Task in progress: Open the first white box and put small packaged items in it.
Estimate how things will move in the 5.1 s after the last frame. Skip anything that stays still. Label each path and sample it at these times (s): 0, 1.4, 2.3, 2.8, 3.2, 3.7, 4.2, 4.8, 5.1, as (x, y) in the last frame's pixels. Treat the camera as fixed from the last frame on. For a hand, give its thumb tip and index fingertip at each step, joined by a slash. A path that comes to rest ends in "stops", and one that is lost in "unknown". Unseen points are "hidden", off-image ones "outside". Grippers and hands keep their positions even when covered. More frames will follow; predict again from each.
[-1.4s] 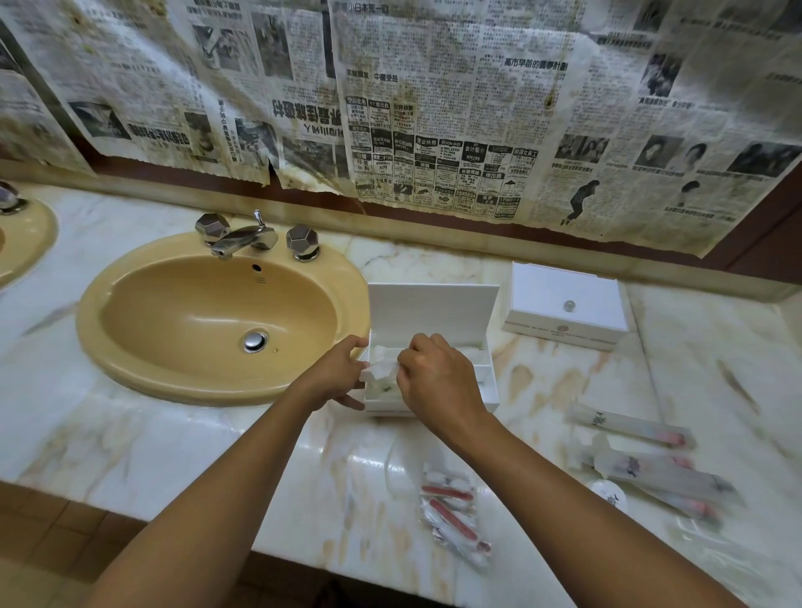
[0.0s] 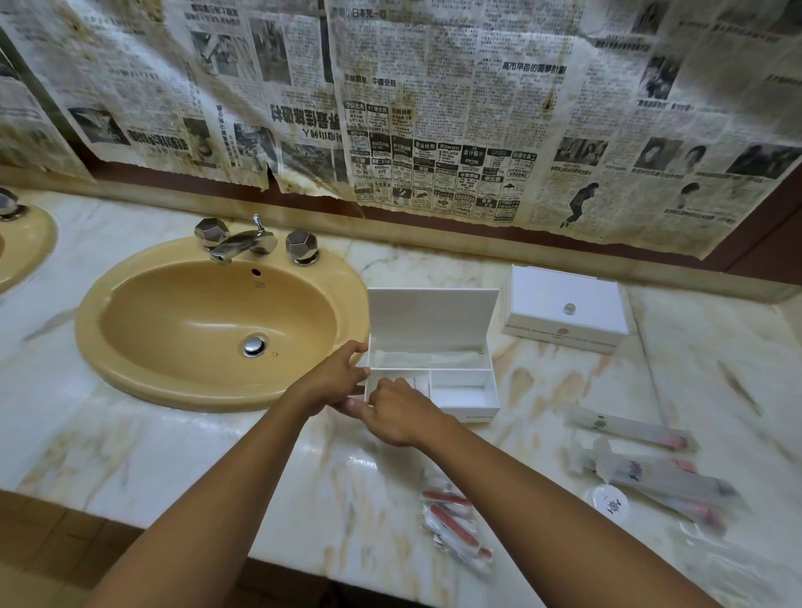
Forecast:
small white sachet: (439, 478) (433, 464) (425, 385) (414, 386) (401, 389) stops
small packet with red strip: (446, 498) (446, 498) (446, 498) (446, 498) (446, 498) (446, 498) (446, 498) (435, 474) (440, 402)
right hand: (349, 399)/(373, 415) (448, 455)/(432, 450) (471, 386)/(452, 382) (446, 375)/(441, 382) (379, 411)/(404, 406) (389, 403)/(395, 392) (440, 471)/(426, 448) (430, 463)/(429, 451) (447, 389)/(436, 381)

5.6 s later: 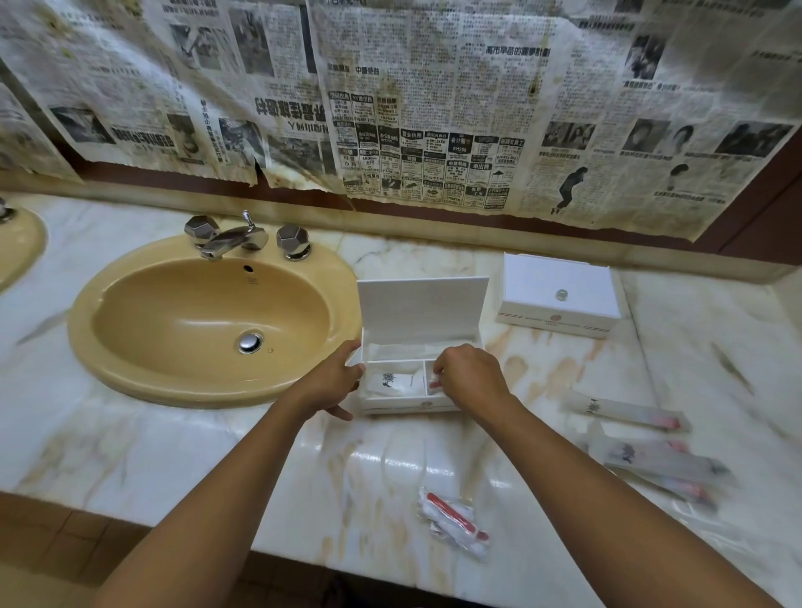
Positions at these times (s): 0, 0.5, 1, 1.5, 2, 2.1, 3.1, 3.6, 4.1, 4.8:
small packet with red strip: (455, 516) (455, 516) (455, 516) (441, 506) (418, 451) (415, 443) (446, 361) (441, 375) (438, 375) (433, 385)
right hand: (441, 379)/(444, 379) (442, 375)/(446, 392) (425, 380)/(425, 381) (440, 537)/(426, 462) (427, 459)/(410, 432) (424, 455)/(415, 434) (455, 362)/(444, 356) (463, 380)/(463, 392) (446, 375)/(456, 391) (422, 386)/(426, 382)

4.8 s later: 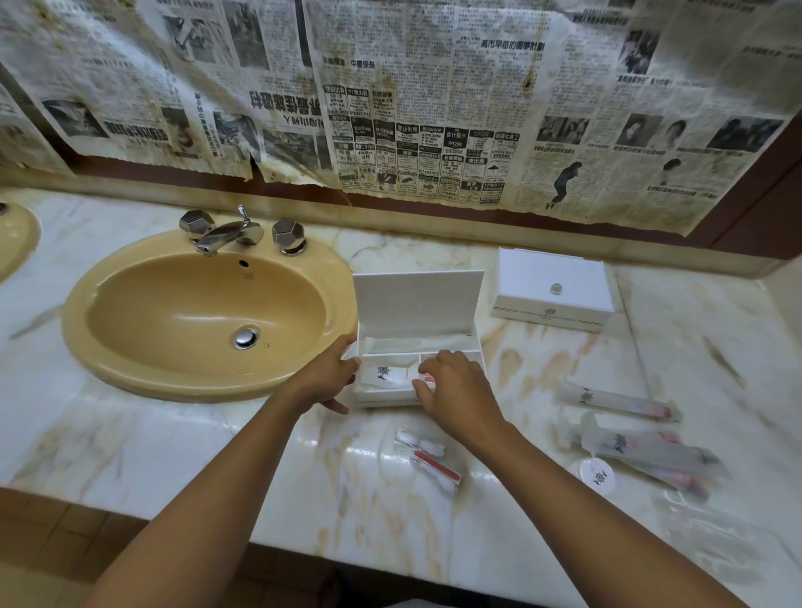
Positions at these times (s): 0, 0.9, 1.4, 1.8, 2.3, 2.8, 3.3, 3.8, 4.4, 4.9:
small packet with red strip: (429, 377) (448, 371) hidden hidden hidden hidden hidden hidden hidden hidden
small packet of cotton swabs: (420, 443) (408, 436) (417, 361) (434, 366) (430, 366) (451, 370) (451, 370) (451, 370) hidden hidden
small packet with red strip: (436, 468) (436, 468) (436, 468) (436, 468) (436, 468) (436, 468) (424, 464) (425, 416) (431, 374) (429, 371)
right hand: (417, 378)/(421, 375) (422, 451)/(421, 435) (439, 361)/(422, 355) (463, 375)/(453, 375) (439, 379)/(443, 393) (421, 389)/(410, 382) (421, 455)/(423, 438) (427, 414)/(421, 412) (448, 369)/(438, 370) (445, 371)/(434, 380)

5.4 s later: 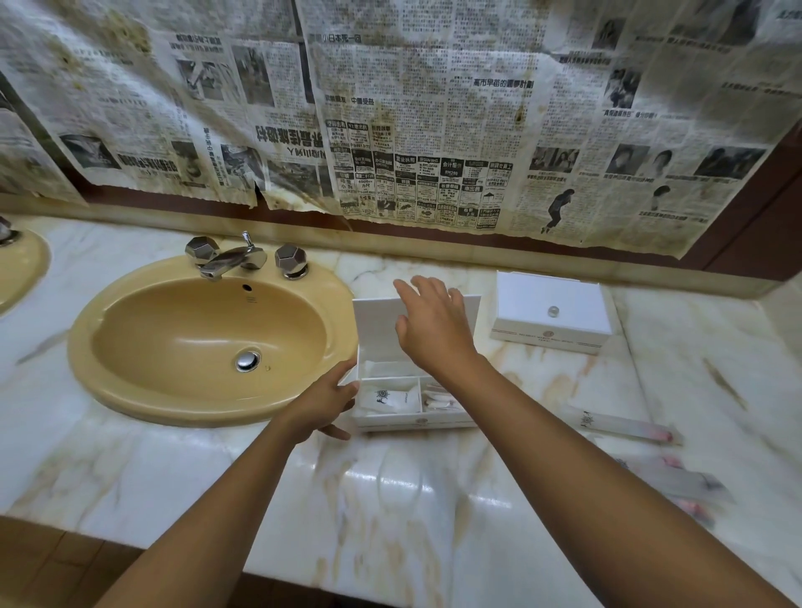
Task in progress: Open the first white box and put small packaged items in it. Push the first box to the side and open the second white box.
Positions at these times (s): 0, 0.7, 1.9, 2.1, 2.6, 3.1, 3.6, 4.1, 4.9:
white hinged box: (417, 374) (420, 386) (419, 323) (421, 306) (416, 293) stops
white hinged box: (551, 311) (551, 311) (551, 311) (551, 311) (551, 311) (551, 311) (540, 308) (533, 309) (484, 361)
left hand: (356, 379)/(357, 355) (349, 366)/(362, 368) (372, 323)/(381, 312) (375, 306)/(384, 295) (373, 291)/(379, 285) (458, 261)/(460, 245) (510, 293)/(505, 277) (491, 294)/(496, 276) (425, 342)/(439, 328)
right hand: (407, 312)/(400, 284) (431, 423)/(419, 420) (458, 321)/(478, 317) (458, 300)/(480, 298) (453, 289)/(475, 287) (521, 265)/(535, 253) (571, 300)/(596, 292) (571, 297)/(594, 288) (518, 358)/(542, 339)

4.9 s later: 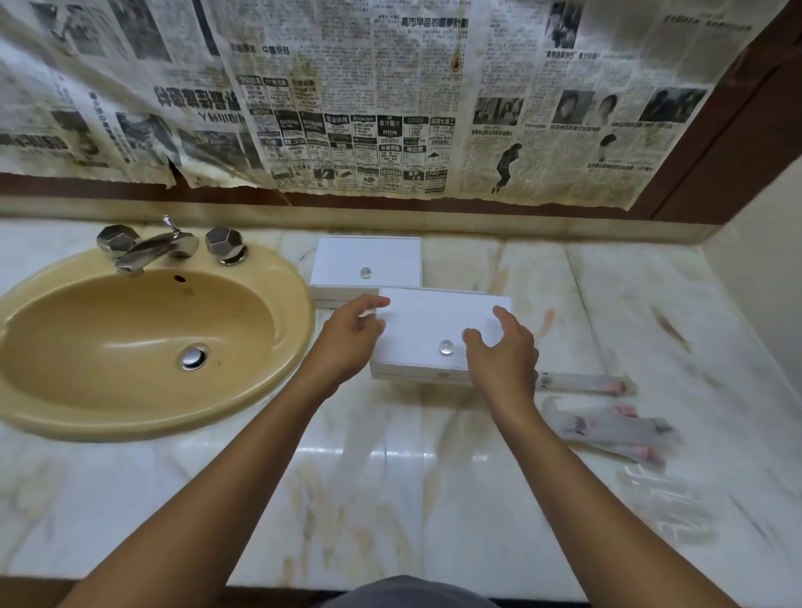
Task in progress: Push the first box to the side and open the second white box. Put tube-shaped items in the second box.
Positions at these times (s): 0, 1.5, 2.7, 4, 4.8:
white hinged box: (440, 335) (391, 404) (394, 389) stops
long wrapped toiletry packet: (581, 384) (581, 384) (581, 384) (495, 313) (371, 305)
left hand: (376, 322)/(390, 306) (319, 361)/(340, 351) (327, 340)/(334, 356) stops
right hand: (473, 329)/(497, 306) (384, 416)/(391, 408) (471, 291)/(458, 286) (498, 308)/(490, 297) (356, 303)/(355, 293)

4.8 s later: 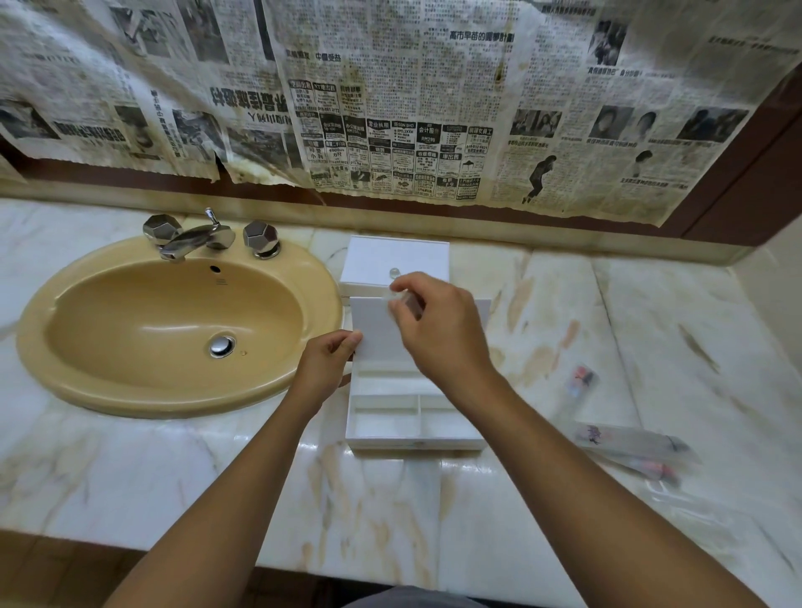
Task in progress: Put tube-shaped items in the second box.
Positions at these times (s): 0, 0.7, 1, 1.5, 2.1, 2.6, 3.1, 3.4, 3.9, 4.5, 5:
white hinged box: (417, 386) (418, 385) (419, 384) (419, 387) (421, 405) stops
long wrapped toiletry packet: (409, 301) (457, 382) (419, 384) (427, 405) (427, 405) (427, 405) (427, 405) (427, 405) (427, 405) hidden hidden
wrapped toothbrush kit with pink tube: (574, 394) (574, 394) (574, 394) (574, 394) (555, 414) (551, 410) (539, 362) (534, 313) (394, 373) (394, 404) (404, 404)
left hand: (358, 332)/(366, 347) (356, 333)/(366, 345) (356, 333)/(366, 346) (356, 337)/(366, 349) (358, 351)/(369, 362) stops
right hand: (393, 299)/(391, 289) (373, 360)/(386, 365) (371, 384)/(397, 405) (503, 328)/(494, 341) (554, 390)/(573, 374) (557, 394)/(581, 367) (546, 340)/(540, 351) (533, 283)/(531, 302) (413, 370)/(402, 371) (411, 391)/(399, 386) (445, 375)/(435, 368)

